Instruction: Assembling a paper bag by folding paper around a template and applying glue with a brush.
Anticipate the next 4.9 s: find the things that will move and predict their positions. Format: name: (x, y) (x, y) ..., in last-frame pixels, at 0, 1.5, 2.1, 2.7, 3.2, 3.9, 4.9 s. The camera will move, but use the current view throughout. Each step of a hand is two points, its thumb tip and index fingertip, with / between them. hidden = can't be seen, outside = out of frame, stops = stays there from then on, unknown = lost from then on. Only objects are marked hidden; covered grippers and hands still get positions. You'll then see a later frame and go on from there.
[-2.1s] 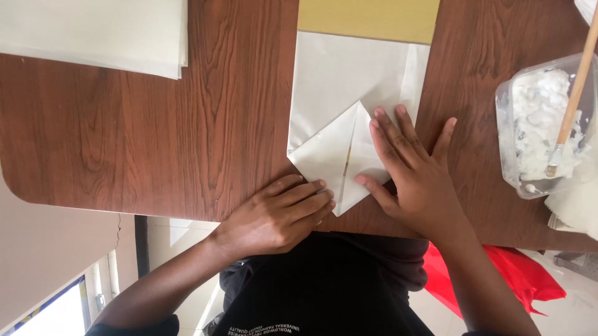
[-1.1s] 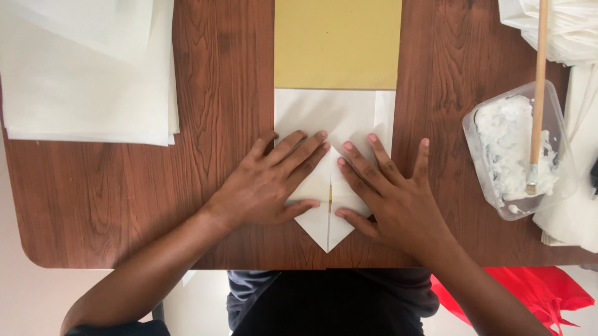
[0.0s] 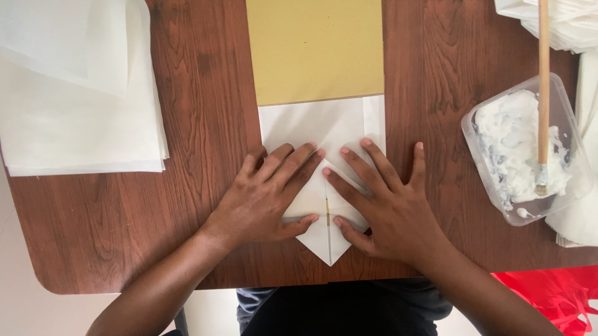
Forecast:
white folded paper bag: (324, 175) (324, 175) (326, 177) (328, 179) (326, 181) (324, 176) (323, 190)
left hand: (322, 214)/(320, 153) (322, 220)/(318, 162) (329, 223)/(316, 156) (325, 203)/(324, 159) (324, 204)/(316, 156) (320, 203)/(317, 161) (320, 205)/(308, 154)
right hand: (332, 218)/(325, 171) (339, 198)/(328, 155) (349, 188)/(332, 160) (349, 197)/(338, 163) (337, 235)/(340, 166) (342, 263)/(350, 221) (349, 306)/(331, 276)

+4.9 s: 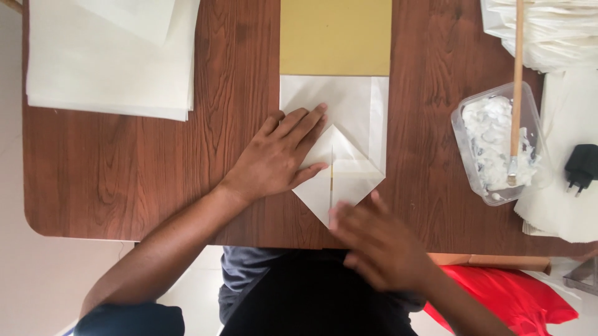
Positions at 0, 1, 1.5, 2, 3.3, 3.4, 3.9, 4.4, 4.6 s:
white folded paper bag: (334, 149) (337, 142) (338, 145) (340, 140) (331, 145) (329, 146) (326, 143) stops
wooden glue brush: (518, 89) (518, 89) (513, 87) outside outside (581, 222) (405, 220) (393, 208) (390, 219)
left hand: (328, 165)/(324, 117) (326, 159)/(334, 130) (318, 151)/(338, 130) (320, 154)/(344, 127) (309, 140)/(335, 127) (307, 154)/(331, 128) (300, 177)/(331, 123) stops
right hand: (345, 259)/(333, 227) (371, 132)/(378, 128) (500, 77)/(507, 90) outside outside outside (404, 218)/(410, 206) (400, 223)/(407, 214) (393, 230)/(400, 222)

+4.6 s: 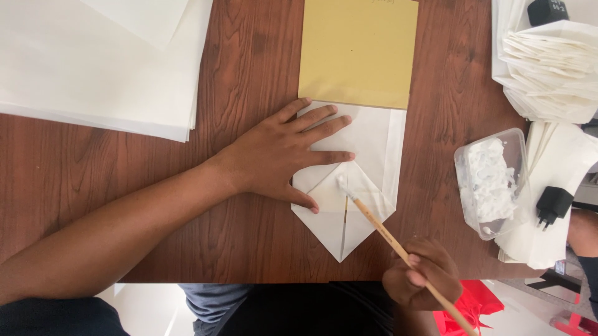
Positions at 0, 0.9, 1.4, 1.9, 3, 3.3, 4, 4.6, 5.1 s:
wooden glue brush: (411, 261) (467, 244) (470, 244) (477, 247) (481, 264) (480, 257) (483, 265) (480, 253) (473, 248)
right hand: (420, 278)/(419, 264) (453, 230)/(448, 232) (455, 230)/(447, 233) (467, 233)/(460, 237) (479, 244)/(464, 253) (468, 235)/(460, 247) (490, 250)/(463, 253) (463, 234)/(458, 237) (455, 227)/(439, 231)

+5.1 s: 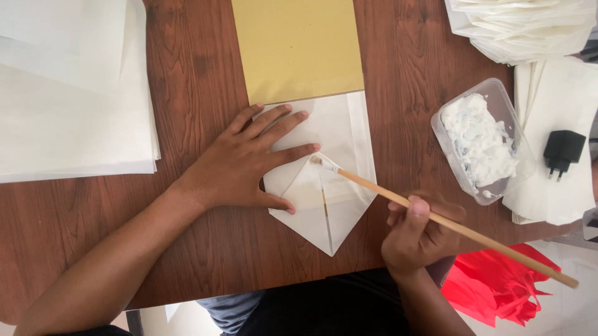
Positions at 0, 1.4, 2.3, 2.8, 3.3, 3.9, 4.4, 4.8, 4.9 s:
wooden glue brush: (439, 219) (365, 141) (364, 133) (360, 133) (363, 142) (359, 135) (358, 138) (366, 137) (365, 134)
left hand: (297, 214)/(317, 147) (301, 188)/(304, 164) (308, 174)/(310, 161) (306, 179)/(311, 164) (302, 178)/(307, 184) (304, 178)/(311, 182) (305, 180)/(309, 166) (308, 171)/(312, 167) (310, 170)/(313, 168)
right hand: (423, 200)/(413, 207) (346, 173)/(350, 167) (340, 177)/(340, 159) (341, 175)/(338, 160) (342, 172)/(334, 160) (337, 169)/(329, 150) (337, 171)/(332, 161) (337, 177)/(334, 154) (338, 165)/(332, 151)

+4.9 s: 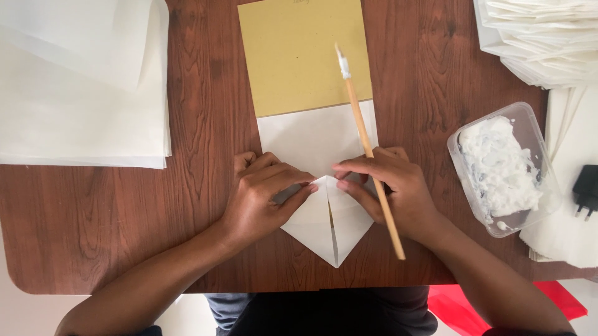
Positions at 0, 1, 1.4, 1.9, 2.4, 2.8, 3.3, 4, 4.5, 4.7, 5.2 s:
white folded paper bag: (323, 179) (325, 176) (324, 173) (324, 175) (325, 174) (328, 175) (315, 179) (307, 186) (308, 182) stops
wooden glue brush: (369, 154) (379, 143) (381, 151) (368, 163) (377, 141) (550, 181) outside (548, 131) (515, 139) stops
left hand: (310, 184)/(313, 182) (314, 201)/(313, 189) (312, 197)/(311, 189) (314, 199)/(307, 189) (306, 197)/(308, 193) (306, 197)/(302, 195) (291, 191)/(282, 194) (278, 197)/(279, 194) (275, 194)/(275, 194) (274, 192)/(282, 187) (281, 189)/(286, 187)
right hand: (339, 183)/(334, 169) (344, 192)/(342, 195) (348, 204)/(347, 206) (327, 188)/(332, 165) (333, 192)/(334, 204) (463, 211)/(482, 170) outside (562, 121)/(585, 110) (338, 194)/(335, 183) (337, 192)/(334, 187) (339, 190)/(330, 184)

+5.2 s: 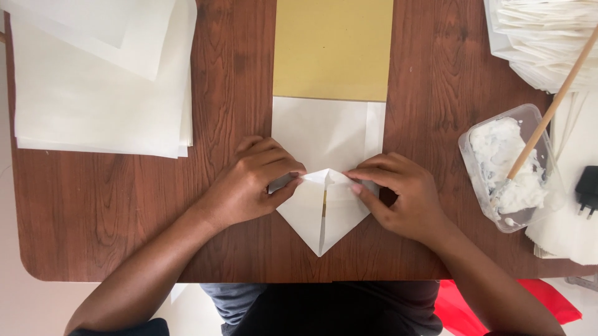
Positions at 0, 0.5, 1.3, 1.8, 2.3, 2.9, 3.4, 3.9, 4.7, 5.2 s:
left hand: (297, 180)/(302, 177) (298, 179)/(302, 179) (307, 177)/(304, 189) (302, 188)/(304, 180) (301, 186)/(295, 186) (301, 188)/(298, 184) (304, 180)/(301, 184) (305, 182)/(302, 186) (294, 191)/(310, 197) (315, 194)/(319, 202)
right hand: (353, 181)/(345, 176) (347, 179)/(344, 175) (347, 183)/(340, 186) (350, 188)/(344, 191) (347, 187)/(342, 191) (346, 190)/(342, 196) (344, 190)/(343, 197) (350, 190)/(343, 195) stops

